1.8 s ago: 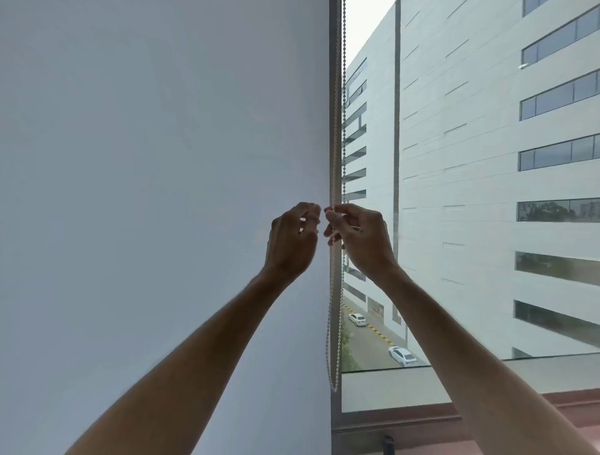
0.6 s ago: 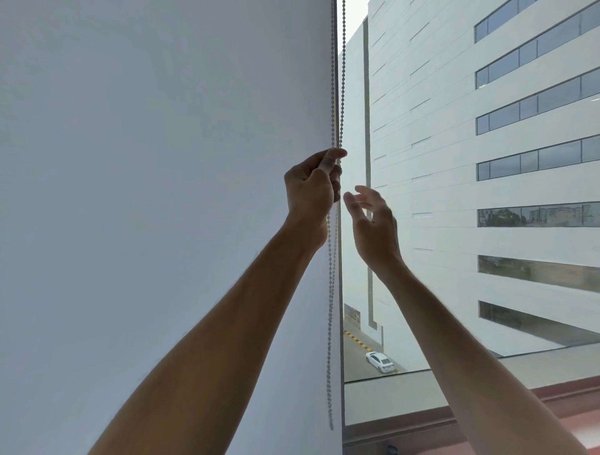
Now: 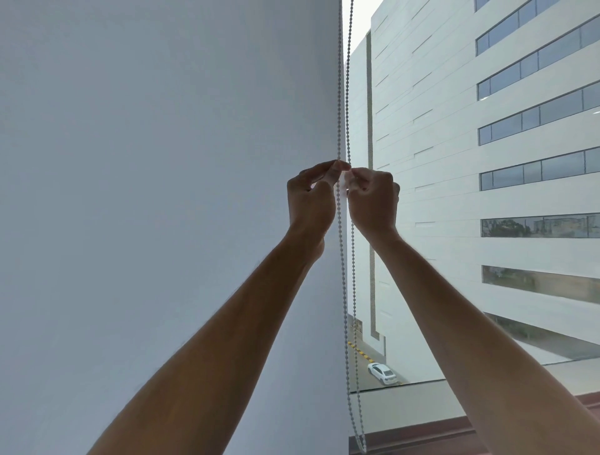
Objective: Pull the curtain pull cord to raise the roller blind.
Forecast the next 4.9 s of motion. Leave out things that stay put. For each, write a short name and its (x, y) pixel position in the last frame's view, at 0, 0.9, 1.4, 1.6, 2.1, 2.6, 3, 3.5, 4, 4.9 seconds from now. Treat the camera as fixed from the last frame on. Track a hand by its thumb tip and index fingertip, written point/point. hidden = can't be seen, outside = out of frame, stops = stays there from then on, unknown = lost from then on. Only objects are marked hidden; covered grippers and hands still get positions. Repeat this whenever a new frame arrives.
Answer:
white beaded pull cord: (345, 197) (346, 198) (350, 212) (351, 222) (353, 250) (363, 285) (350, 255) (362, 207) (350, 175) (359, 159)
grey roller blind: (171, 216) (171, 216) (192, 216) (188, 223) (181, 251) (176, 286) (150, 184) (150, 184) (150, 184) (193, 157)
left hand: (335, 166)/(349, 165) (342, 133)/(355, 133) (343, 165)/(362, 162) (343, 182)/(362, 177) (353, 254)/(368, 260) (359, 346)/(373, 360) (350, 343)/(368, 351) (367, 337)/(381, 350) (341, 154)/(355, 152) (356, 85)/(368, 78)
right hand: (350, 170)/(347, 172) (349, 185)/(332, 193) (349, 209)/(341, 228) (351, 228)/(347, 246) (351, 312)/(341, 329) (353, 416)/(352, 447) (359, 312)/(345, 287) (352, 134)/(341, 138) (357, 100)/(340, 117) (360, 116)/(353, 142)

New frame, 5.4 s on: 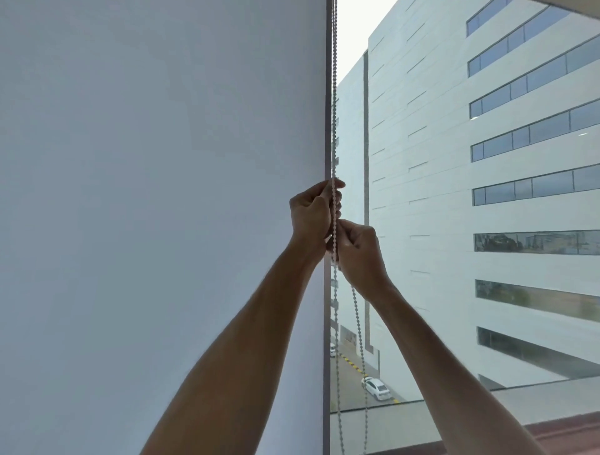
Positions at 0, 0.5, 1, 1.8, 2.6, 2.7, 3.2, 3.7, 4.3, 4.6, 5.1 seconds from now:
white beaded pull cord: (335, 230) (335, 270) (334, 284) (337, 245) (343, 206) (343, 206) (332, 203) (337, 245) (330, 282) (328, 267) (335, 236)
grey roller blind: (162, 220) (161, 268) (157, 278) (166, 194) (166, 194) (166, 194) (180, 198) (177, 232) (173, 263) (158, 254) (152, 218)
left hand: (332, 193)/(345, 191) (337, 285)/(346, 293) (330, 368)/(340, 387) (331, 363)/(341, 373) (331, 115)/(337, 114) (331, 120)/(339, 117) (330, 127)/(340, 125) (328, 204)/(338, 213) (328, 326)/(336, 340) (324, 329)/(335, 342) (346, 290)/(350, 290)
right hand: (336, 228)/(332, 250) (335, 330)/(336, 352) (327, 427)/(327, 450) (330, 191)/(319, 196) (342, 154)/(326, 163) (342, 155)/(324, 165) (334, 165)/(323, 180) (326, 247)/(316, 259) (324, 379)/(318, 398) (327, 367)/(315, 376) (333, 184)/(324, 186)

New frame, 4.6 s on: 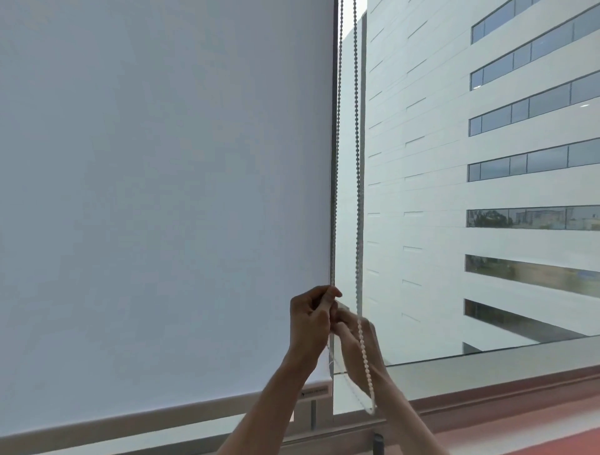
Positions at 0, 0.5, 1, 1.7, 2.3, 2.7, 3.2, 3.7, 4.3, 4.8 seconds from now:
white beaded pull cord: (336, 230) (344, 197) (345, 165) (349, 172) (342, 224) (340, 239) (349, 227) (342, 197) (337, 153) (341, 170)
grey roller blind: (166, 211) (163, 165) (163, 165) (184, 171) (183, 188) (184, 175) (170, 117) (170, 117) (170, 117) (178, 117)
left hand: (332, 290)/(343, 302) (354, 251)/(358, 252) (343, 124)/(350, 130) (333, 134)/(343, 157) (347, 260)/(351, 275) (351, 329)/(351, 347) (330, 307)/(341, 321) (338, 139)/(348, 139) (330, 123)/(345, 126) (331, 145)/(349, 146)
right hand: (335, 325)/(323, 333) (343, 143)/(333, 146) (348, 78)/(336, 83) (336, 96)/(322, 91) (339, 214)/(328, 220) (338, 284)/(327, 294) (343, 301)/(335, 318) (340, 284)/(336, 307) (332, 73)/(320, 74) (339, 87)/(322, 89)

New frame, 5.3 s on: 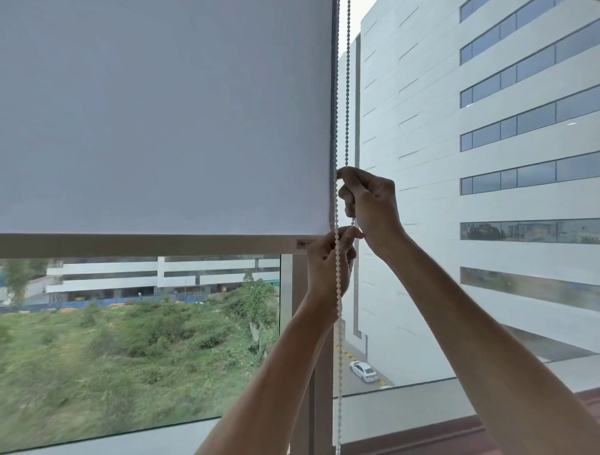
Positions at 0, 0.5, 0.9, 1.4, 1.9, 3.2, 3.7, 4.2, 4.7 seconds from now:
white beaded pull cord: (337, 225) (344, 256) (342, 268) (338, 245) (335, 207) (328, 183) (342, 185) (348, 233) (342, 263)
grey roller blind: (167, 129) (165, 126) (164, 114) (144, 35) (144, 35) (144, 35) (161, 43) (178, 48) (226, 18)
left hand: (351, 234)/(363, 240) (346, 321)/(358, 331) (351, 397)/(357, 413) (326, 274)/(340, 265) (337, 149)/(351, 149) (325, 162)/(341, 165) (335, 162)/(347, 174) (340, 271)/(351, 283) (354, 374)/(364, 390)
right hand: (346, 174)/(335, 184) (339, 266)/(326, 275) (336, 340)/(324, 350) (333, 336)/(324, 354) (347, 224)/(337, 226) (329, 85)/(319, 89) (334, 83)/(321, 89) (339, 198)/(327, 208) (340, 303)/(331, 316)

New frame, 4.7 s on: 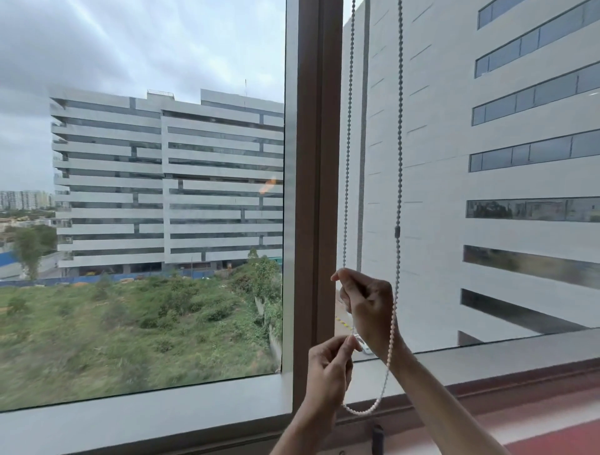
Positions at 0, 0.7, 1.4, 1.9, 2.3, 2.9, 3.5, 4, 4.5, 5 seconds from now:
white beaded pull cord: (345, 235) (344, 211) (346, 155) (339, 148) (339, 185) (348, 232) (352, 241) (345, 214) (341, 175) (337, 158)
left hand: (355, 341)/(363, 356) (338, 221)/(345, 222) (349, 98)/(364, 107) (343, 108)/(354, 122) (340, 193)/(349, 207) (350, 303)/(357, 317) (363, 368)/(374, 383) (358, 177)/(364, 178) (345, 93)/(359, 101) (339, 94)/(348, 108)
right hand: (342, 274)/(332, 286) (338, 299)/(329, 316) (367, 107)/(352, 113) (344, 30)/(326, 34) (342, 127)/(326, 133) (346, 244)/(334, 253) (347, 300)/(336, 313) (345, 297)/(341, 327) (360, 198)/(345, 198) (332, 28)/(315, 30)

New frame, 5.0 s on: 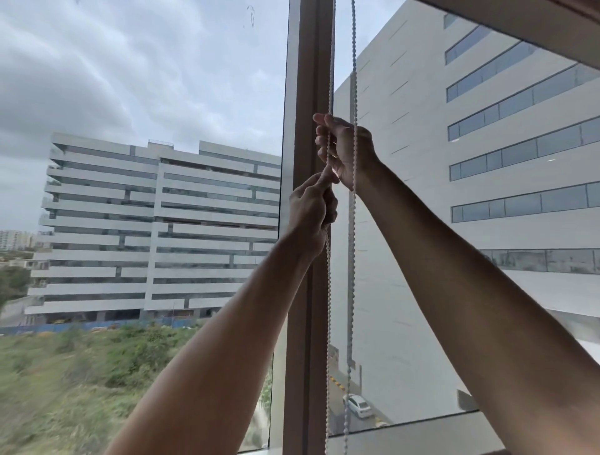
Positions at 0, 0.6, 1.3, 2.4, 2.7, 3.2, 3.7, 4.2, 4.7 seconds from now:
white beaded pull cord: (329, 225) (324, 253) (330, 289) (339, 246) (341, 238) (335, 226) (333, 254) (337, 291) (335, 314)
left hand: (331, 173)/(339, 186) (331, 264)/(333, 278) (344, 409)/(339, 431) (343, 175)/(359, 185) (337, 177)/(351, 188) (334, 183)/(346, 195) (334, 256)/(341, 272) (340, 344)/(347, 363) (342, 441)/outside
right hand: (325, 122)/(311, 122) (326, 214)/(312, 218) (327, 353)/(315, 366) (341, 321)/(329, 323) (352, 168)/(339, 166) (338, 131)/(323, 137) (335, 210)/(323, 219) (338, 296)/(327, 307) (335, 390)/(322, 400)

